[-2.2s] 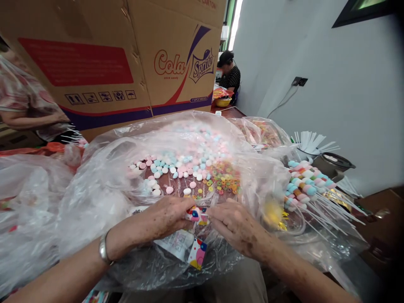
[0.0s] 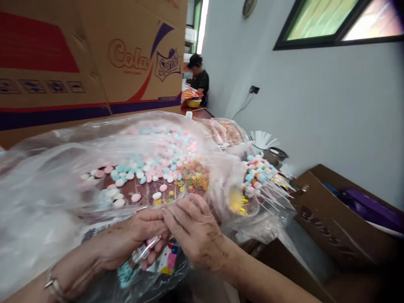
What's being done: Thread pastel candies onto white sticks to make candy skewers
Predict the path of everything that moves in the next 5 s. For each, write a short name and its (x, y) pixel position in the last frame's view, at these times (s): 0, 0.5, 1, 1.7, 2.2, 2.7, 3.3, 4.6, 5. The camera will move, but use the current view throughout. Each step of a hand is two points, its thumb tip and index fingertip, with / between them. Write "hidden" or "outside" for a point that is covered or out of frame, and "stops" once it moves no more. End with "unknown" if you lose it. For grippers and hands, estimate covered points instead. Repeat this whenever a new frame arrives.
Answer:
wrapped candy skewer: (145, 251) (185, 224) (184, 220) (181, 239) (169, 232) (160, 252) (173, 194) hidden hidden
printed clear candy wrapper: hidden hidden hidden hidden hidden hidden hidden (153, 250) (164, 243)
gold twist tie: hidden hidden hidden (185, 202) hidden hidden (175, 190) hidden hidden
left hand: (177, 222)/(162, 243) (185, 228)/(182, 240) (191, 220)/(181, 237) (199, 212)/(190, 225) (181, 207)/(174, 216) (180, 254)/(178, 256) (189, 213)/(188, 210) unknown
right hand: (177, 230)/(168, 216) (228, 203)/(221, 203) (246, 196)/(242, 199) (203, 207)/(197, 215) (182, 217)/(178, 224) (180, 244)/(184, 249) (187, 183)/(187, 194) (170, 242)/(170, 249) (174, 237)/(169, 248)

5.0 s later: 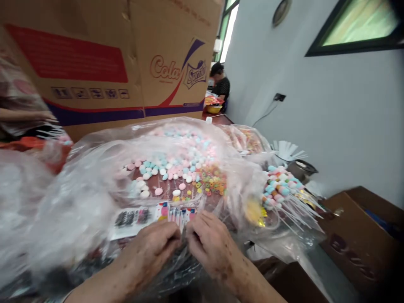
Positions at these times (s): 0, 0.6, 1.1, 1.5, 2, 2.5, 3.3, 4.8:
printed clear candy wrapper: (183, 236) (212, 237) (211, 240) (212, 232) (202, 227) (196, 221) (183, 222) (184, 239)
pastel candy skewer: hidden hidden hidden hidden hidden hidden (228, 216) (201, 236)
right hand: (192, 232)/(188, 240) (221, 223)/(218, 238) (222, 223)/(235, 239) (226, 222)/(234, 242) (301, 197)/(297, 195) (300, 203)/(298, 207) (267, 223)/(256, 218) (228, 226)/(226, 236)

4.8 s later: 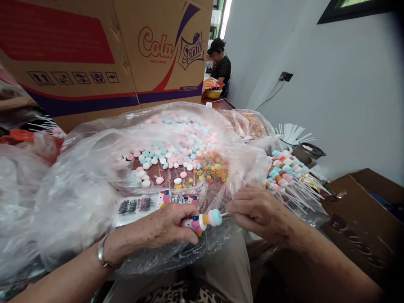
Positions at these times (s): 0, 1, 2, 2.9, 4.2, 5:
printed clear candy wrapper: (186, 224) (193, 227) (188, 226) (173, 235) (182, 227) (186, 221)
pastel candy skewer: (203, 221) (194, 227) (192, 220) (178, 231) (184, 225) (187, 216)
left hand: (200, 243)/(196, 234) (205, 250)/(199, 233) (203, 200)/(196, 208) (202, 216)/(191, 230) (191, 222)/(186, 238) (200, 199)/(195, 202)
right hand: (230, 211)/(229, 221) (206, 222)/(210, 230) (199, 204)/(204, 209) (205, 221)/(191, 208) (269, 191)/(267, 190) (202, 201)/(200, 214)

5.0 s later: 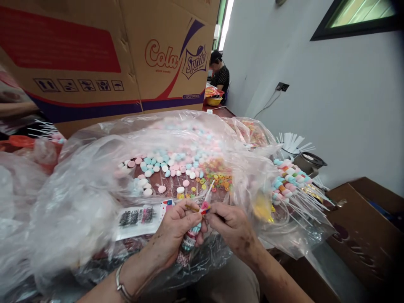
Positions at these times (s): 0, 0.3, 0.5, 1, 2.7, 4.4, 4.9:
printed clear candy wrapper: (191, 237) (192, 225) (174, 248) (203, 211) hidden hidden hidden
pastel candy skewer: (193, 231) (194, 222) (180, 246) (203, 207) hidden hidden hidden
printed clear candy wrapper: hidden hidden hidden hidden (145, 219) hidden (175, 225)
left hand: (207, 213)/(201, 216) (201, 213)/(196, 218) (201, 240)/(204, 241) (201, 206)/(206, 210) (68, 256)/(79, 233) unknown
right hand: (207, 214)/(205, 228) (202, 218)/(199, 224) (197, 235)/(190, 235) (209, 195)/(206, 205) (163, 197)/(159, 201) (298, 201)/(297, 208) (305, 207)/(296, 201)

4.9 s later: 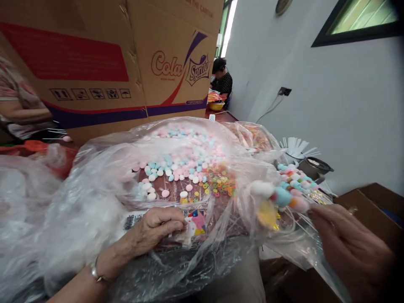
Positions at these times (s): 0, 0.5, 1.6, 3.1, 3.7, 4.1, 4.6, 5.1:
printed clear candy wrapper: (180, 230) (176, 230) (173, 237) (181, 247) (196, 240) (190, 247) (187, 250) (178, 266)
pastel candy skewer: (281, 196) (226, 215) (217, 232) (204, 240) (199, 238) (192, 246) (191, 244) (184, 258)
left hand: (182, 223)/(183, 232) (180, 221)/(178, 232) (181, 228)/(176, 242) (192, 273)/(197, 257) (212, 258)/(206, 252) (207, 224)/(199, 242) (206, 215)/(199, 227) (201, 235)/(207, 245)
right hand: (313, 215)/(303, 208) (266, 219)/(255, 216) (257, 224)/(246, 225) (233, 229)/(237, 244) (211, 233)/(213, 237) (217, 219)/(221, 233) (200, 224)/(206, 233) (204, 230)/(200, 236)

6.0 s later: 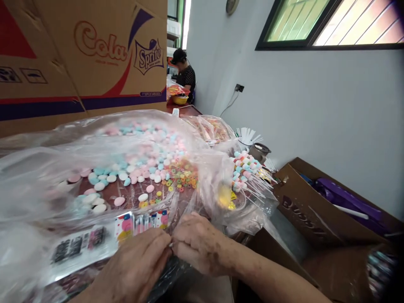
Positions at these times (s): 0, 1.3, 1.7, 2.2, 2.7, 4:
printed clear candy wrapper: (165, 257) (145, 258) (142, 260) (158, 263) (154, 247) (171, 215)
pastel candy skewer: (167, 251) (149, 253) (146, 255) (162, 256) (157, 243) (171, 212)
gold twist tie: hidden hidden hidden (189, 213) (172, 224) hidden
left hand: (164, 248)/(170, 258) (167, 233)/(158, 246) (163, 233)/(156, 248) (177, 233)/(170, 245) (168, 225)/(160, 232) (169, 221)/(172, 212)
right hand: (170, 251)/(180, 261) (235, 187)/(231, 186) (234, 184)/(229, 184) (192, 217)/(189, 219) (175, 225)/(171, 234) (179, 192)/(175, 201)

